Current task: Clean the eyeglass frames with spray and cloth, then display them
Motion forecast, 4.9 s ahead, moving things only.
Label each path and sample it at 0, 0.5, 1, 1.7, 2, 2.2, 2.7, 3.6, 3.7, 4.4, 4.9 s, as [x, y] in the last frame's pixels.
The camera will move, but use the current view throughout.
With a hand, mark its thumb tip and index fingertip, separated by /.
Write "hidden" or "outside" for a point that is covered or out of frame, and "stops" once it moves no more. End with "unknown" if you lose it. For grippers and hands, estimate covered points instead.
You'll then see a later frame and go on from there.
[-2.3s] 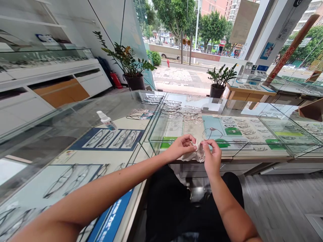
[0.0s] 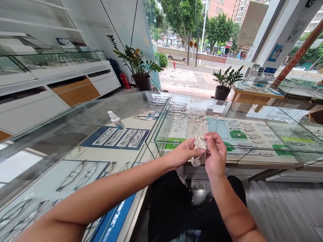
cream cleaning cloth: [198, 150] [195, 154] [196, 156] [199, 152] [197, 152] [198, 150] [197, 152] [202, 147] [201, 147] [200, 146] [190, 153]
thin round metal eyeglasses: [206, 131] [207, 134] [208, 137] [210, 155] [207, 157] [208, 155] [207, 157] [205, 154] [205, 153] [204, 154] [197, 158]
left hand: [209, 151]/[205, 147] [209, 146]/[201, 157] [209, 152]/[204, 152] [201, 136]/[202, 148] [203, 140]/[203, 143] [202, 140]/[200, 140] [203, 142]/[204, 150] [205, 153]/[203, 146] [205, 153]/[202, 145] [205, 147]/[202, 143] [201, 137]/[197, 149]
right hand: [210, 136]/[205, 140] [208, 140]/[202, 143] [209, 141]/[205, 145] [213, 151]/[212, 157] [207, 155]/[207, 161] [207, 153]/[207, 159] [205, 154]/[205, 160] [205, 150]/[205, 157] [204, 151]/[204, 157] [205, 149]/[203, 156] [197, 153]/[195, 157]

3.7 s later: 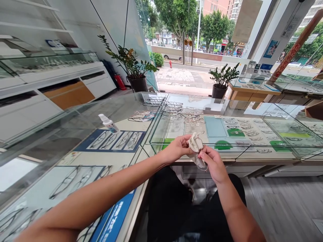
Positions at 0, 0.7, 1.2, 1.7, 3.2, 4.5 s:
cream cleaning cloth: [196, 147] [195, 146] [185, 154] [188, 147] [161, 133] [161, 133]
thin round metal eyeglasses: [201, 153] [201, 154] [194, 158] [199, 148] [203, 152] [196, 157]
left hand: [201, 153]/[198, 145] [200, 147]/[198, 143] [196, 137]/[193, 149] [189, 129]/[194, 135] [192, 149]/[197, 130] [193, 149]/[198, 135]
right hand: [200, 151]/[200, 157] [201, 149]/[200, 156] [192, 153]/[191, 157] [204, 145]/[203, 152] [205, 146]/[205, 153] [198, 151]/[199, 160]

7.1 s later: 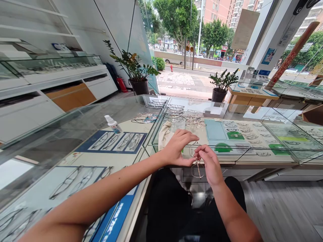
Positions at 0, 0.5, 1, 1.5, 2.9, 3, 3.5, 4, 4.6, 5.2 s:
thin round metal eyeglasses: [197, 160] [196, 160] [197, 158] [196, 157] [192, 143] [191, 142] [194, 140] [198, 141] [172, 111] [141, 52]
left hand: [195, 156]/[199, 142] [195, 157]/[199, 143] [195, 157]/[199, 143] [195, 159]/[199, 145] [194, 143]/[192, 130] [193, 143]/[192, 130] [195, 139]/[191, 126] [199, 139]/[194, 126] [165, 107]/[146, 99] [112, 55]/[97, 36]
right hand: [199, 150]/[196, 153] [197, 155]/[194, 154] [196, 156]/[194, 154] [195, 157]/[193, 157] [191, 138]/[186, 146] [188, 141]/[186, 146] [195, 140]/[194, 144] [200, 135]/[203, 142] [185, 123]/[188, 112] [179, 64]/[175, 49]

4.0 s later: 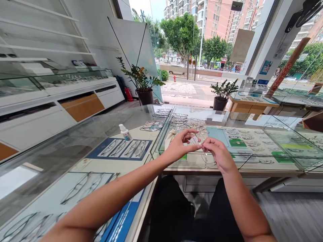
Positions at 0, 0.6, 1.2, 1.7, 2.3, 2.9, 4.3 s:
thin round metal eyeglasses: [201, 148] [180, 121] [161, 79] [159, 85] [164, 89] [163, 86] [160, 82]
left hand: [202, 146]/[198, 133] [175, 118]/[158, 111] [142, 83]/[130, 69] [154, 90]/[137, 76] [150, 90]/[147, 84] [152, 92]/[143, 78] [156, 89]/[136, 69]
right hand: [204, 142]/[206, 149] [191, 131]/[193, 122] [188, 86]/[185, 74] [186, 90]/[179, 84] [180, 96]/[182, 94] [180, 95]/[178, 86] [177, 92]/[176, 76]

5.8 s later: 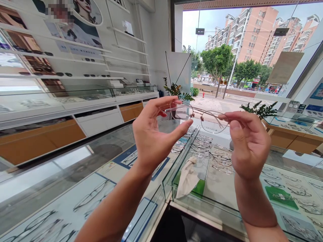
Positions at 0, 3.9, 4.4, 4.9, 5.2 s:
black-rimmed eyeglasses: hidden hidden [183, 129] [222, 153] [221, 165]
right hand: [232, 122]/[222, 115] [184, 134]/[186, 130] [184, 132]/[186, 130] [223, 154]/[221, 156] [225, 168]/[222, 167]

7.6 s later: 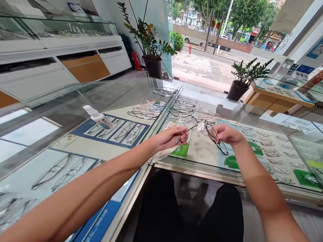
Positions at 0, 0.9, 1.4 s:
black-rimmed eyeglasses: [211, 136] [196, 136] [208, 123]
right hand: [217, 137]/[216, 138] [198, 138]/[198, 140] [213, 124]/[212, 125]

